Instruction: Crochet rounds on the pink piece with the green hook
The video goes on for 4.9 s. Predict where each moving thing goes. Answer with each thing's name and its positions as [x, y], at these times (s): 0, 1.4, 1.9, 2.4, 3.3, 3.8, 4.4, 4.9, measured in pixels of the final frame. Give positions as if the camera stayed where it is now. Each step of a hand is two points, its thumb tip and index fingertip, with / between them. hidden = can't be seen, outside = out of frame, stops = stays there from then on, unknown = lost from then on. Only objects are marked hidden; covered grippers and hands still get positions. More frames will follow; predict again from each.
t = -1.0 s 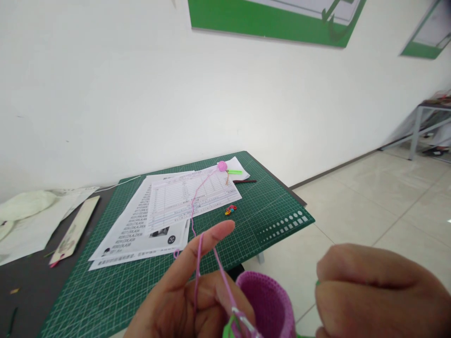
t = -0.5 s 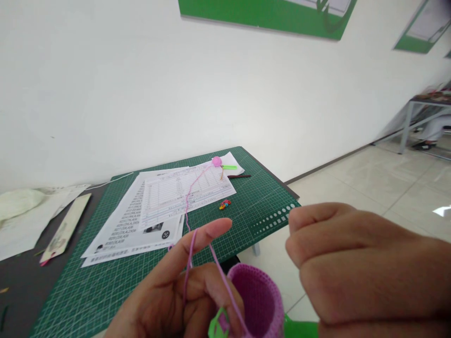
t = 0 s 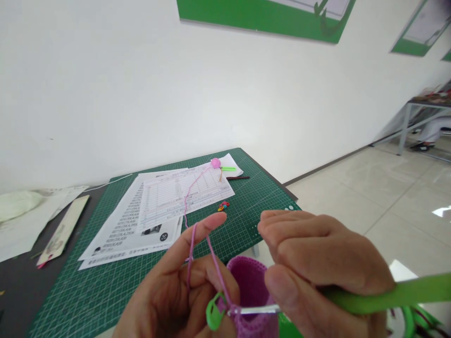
pink crocheted piece: [251, 299] hidden hidden hidden [186, 218] [148, 221] [135, 217] [121, 219]
green crochet hook: hidden [311, 237] [239, 168] [204, 180] [190, 188] [234, 158] [264, 159] [268, 160]
pink yarn strand: [192, 242] hidden hidden [188, 196] [175, 191] [184, 179] [197, 173] [195, 171]
right hand: [253, 264]/[337, 303] [249, 225]/[250, 264] [212, 169]/[211, 172] [186, 193]/[185, 193] [174, 197]/[182, 205] [224, 147]/[232, 153] [264, 143]/[259, 142] [264, 148]/[264, 145]

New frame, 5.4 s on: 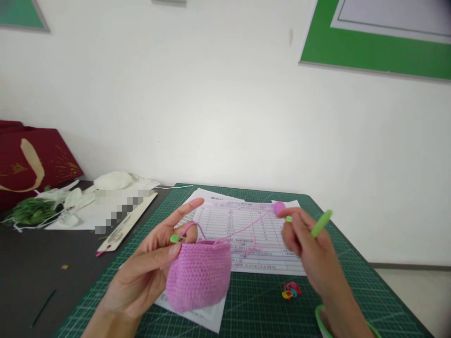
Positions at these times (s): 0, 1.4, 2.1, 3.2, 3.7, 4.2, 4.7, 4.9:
pink crocheted piece: [199, 275] [241, 250] [235, 280] hidden [239, 298] [241, 303] [244, 296] [243, 287]
green crochet hook: [317, 228] [291, 248] [285, 256] [298, 256] [352, 236] [359, 237] [319, 231] [292, 264]
pink yarn strand: [243, 230] [208, 233] [208, 233] [243, 257] [282, 252] [289, 252] [265, 246] [229, 232]
left hand: [192, 248]/[200, 202] [204, 237]/[205, 208] [232, 267]/[232, 279] unknown
right hand: [292, 217]/[280, 214] [255, 247]/[256, 257] [246, 263]/[246, 268] [267, 250]/[270, 266] [333, 214]/[345, 222] [337, 214]/[349, 222] [293, 216]/[278, 221] [261, 264]/[252, 265]

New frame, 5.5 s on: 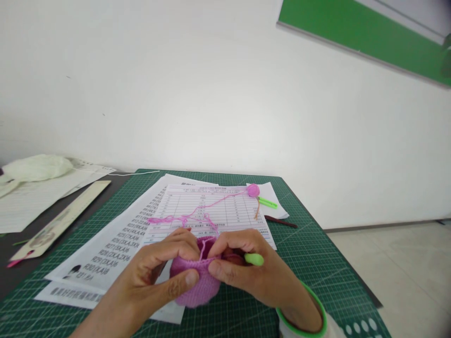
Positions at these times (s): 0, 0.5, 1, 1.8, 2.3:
pink crocheted piece: [197, 275] [199, 277] [200, 286] [201, 329] outside
green crochet hook: [251, 258] [241, 252] [228, 256] [242, 265] [258, 267]
pink yarn strand: [194, 219] [194, 219] [194, 219] [207, 282] [219, 314]
left hand: [199, 269]/[195, 281] [203, 267]/[200, 279] [211, 280]/[210, 283] [200, 315]/[201, 331] outside
right hand: [205, 281]/[210, 278] [206, 265]/[195, 247] [206, 270]/[205, 267] [211, 300]/[215, 309] [232, 322]/[237, 337]

